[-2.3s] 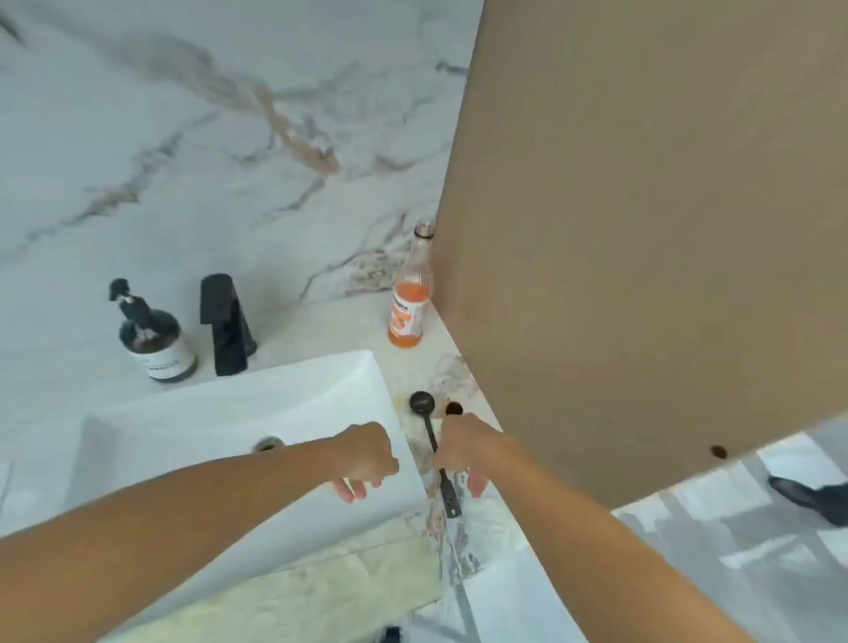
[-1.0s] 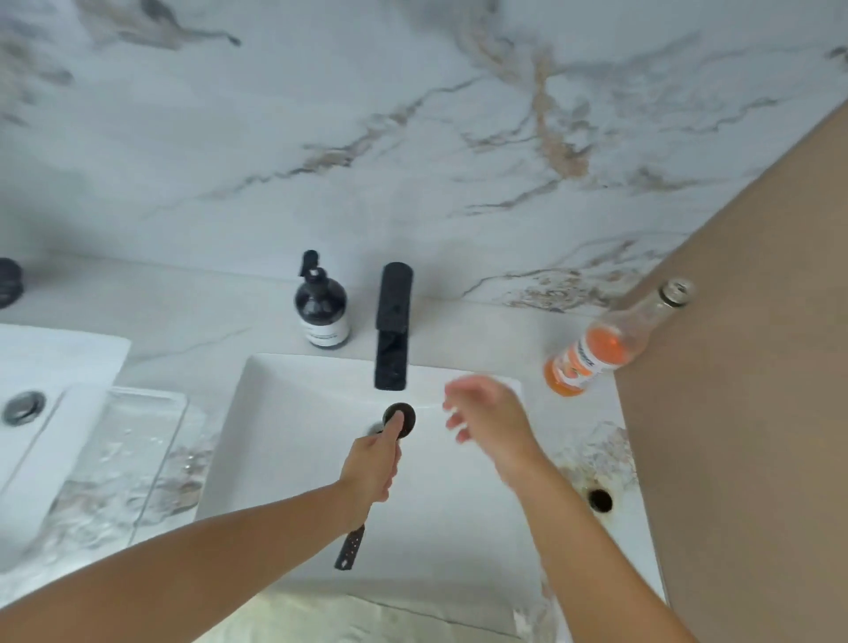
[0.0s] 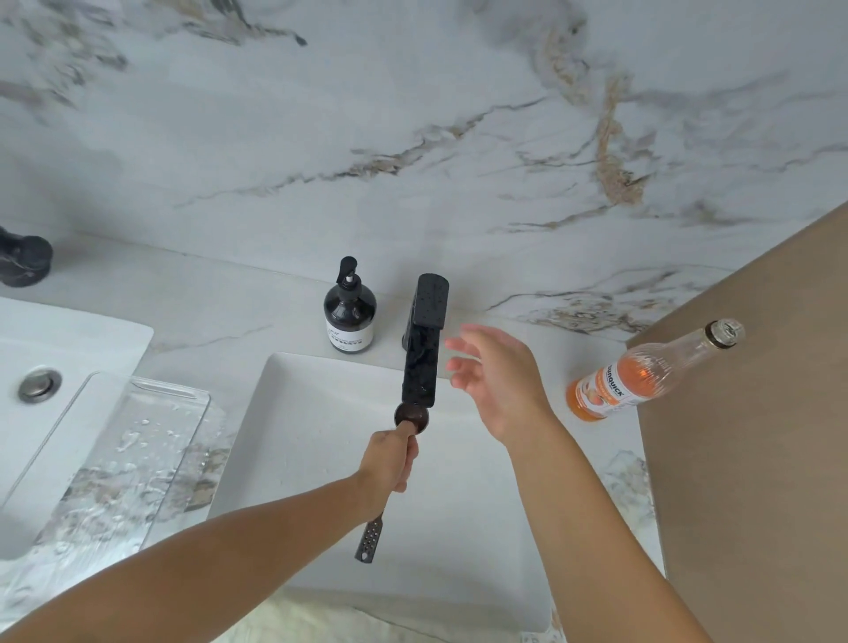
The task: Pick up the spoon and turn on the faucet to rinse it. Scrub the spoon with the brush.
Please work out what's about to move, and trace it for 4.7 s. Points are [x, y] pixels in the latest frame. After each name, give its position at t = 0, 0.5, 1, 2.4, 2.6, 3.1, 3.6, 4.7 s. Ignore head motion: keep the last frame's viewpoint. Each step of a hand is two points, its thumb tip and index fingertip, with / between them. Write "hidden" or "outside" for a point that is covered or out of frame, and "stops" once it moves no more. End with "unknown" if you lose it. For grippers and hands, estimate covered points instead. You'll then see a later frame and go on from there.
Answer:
dark long-handled spoon: [390, 483] [398, 480] [432, 460] [413, 476] [460, 447] [458, 431] [439, 394] [442, 358]
left hand: [411, 431]/[399, 454] [406, 427]/[414, 429] [411, 411]/[418, 421] [401, 416]/[410, 425] [397, 432]/[411, 442] [393, 432]/[409, 433] [402, 447]/[421, 448] [407, 420]/[421, 431]
right hand: [460, 337]/[456, 333] [400, 474]/[387, 510] [435, 488]/[441, 525] [414, 495]/[420, 542] [488, 443]/[512, 472] [481, 429]/[499, 441] [432, 383]/[425, 386] [421, 429]/[420, 420]

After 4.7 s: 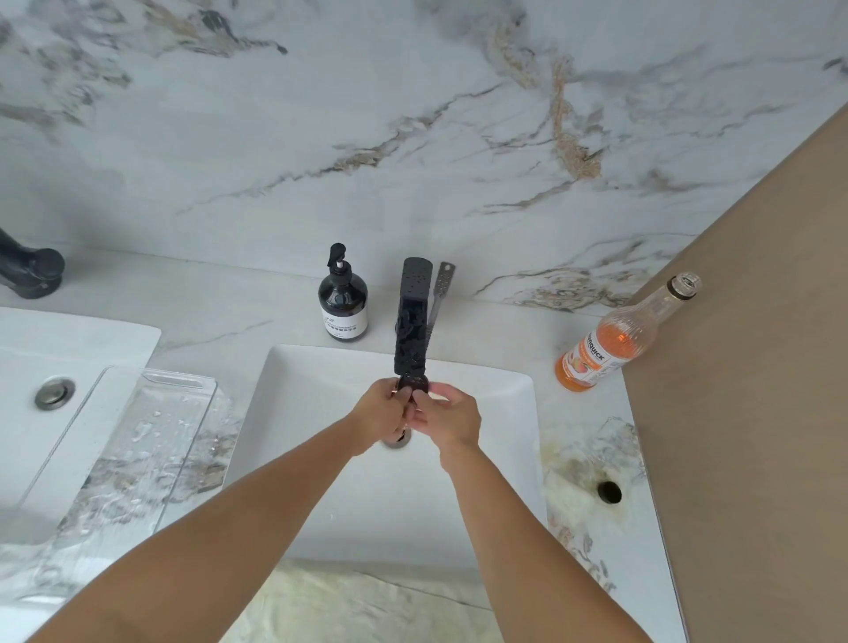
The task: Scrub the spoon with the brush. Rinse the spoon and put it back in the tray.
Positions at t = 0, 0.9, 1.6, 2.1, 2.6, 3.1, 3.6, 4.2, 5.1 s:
dark long-handled spoon: [429, 331] [435, 337] [431, 353] [350, 405] [349, 424] [440, 394] [438, 442] [443, 439] [425, 453]
left hand: [402, 395]/[415, 404] [394, 383]/[397, 389] [390, 399]/[414, 399] [324, 400]/[315, 431] [321, 420]/[312, 448] [375, 368]/[399, 380] [414, 373]/[416, 378] [417, 375]/[414, 375] [401, 368]/[422, 377]
right hand: [415, 402]/[414, 394] [412, 393]/[403, 395] [410, 382]/[407, 374] [396, 380]/[390, 378] [411, 392]/[408, 386] [503, 405]/[501, 400] [470, 508]/[446, 502] [461, 448]/[484, 478] [436, 358]/[405, 309]

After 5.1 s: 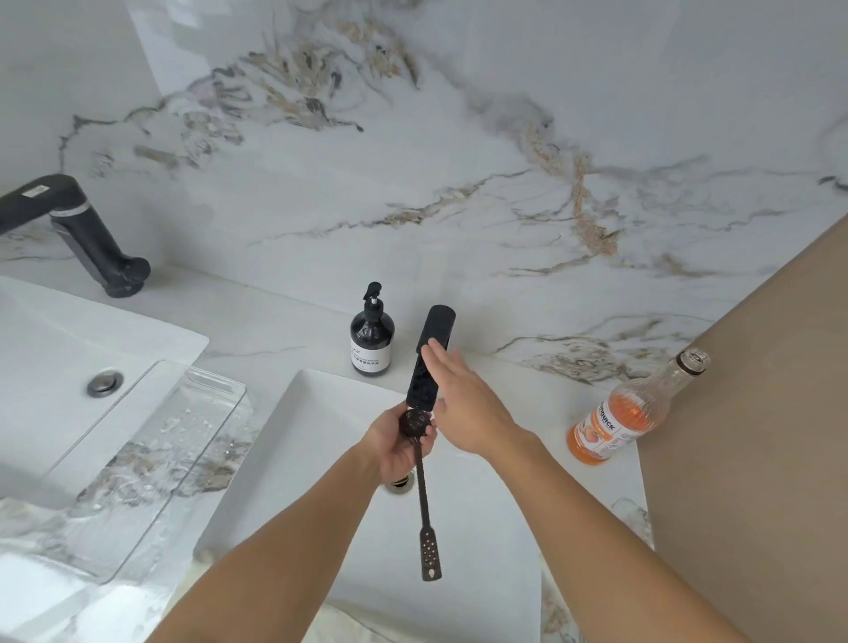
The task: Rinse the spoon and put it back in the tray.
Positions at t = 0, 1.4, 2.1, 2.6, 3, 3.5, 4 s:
dark long-handled spoon: [423, 493] [470, 353] [471, 380] [433, 377] [293, 340] [135, 458] [141, 466]
left hand: [413, 405]/[431, 415] [495, 228]/[520, 267] [472, 364]/[525, 341] [439, 387]/[469, 358] [290, 322]/[295, 298] [139, 443]/[158, 429] [143, 446]/[153, 440]
right hand: [446, 394]/[425, 345] [449, 351]/[467, 419] [448, 405]/[442, 397] [413, 397]/[412, 384] [285, 399]/[287, 397] [88, 500]/[119, 494] [121, 504]/[119, 498]

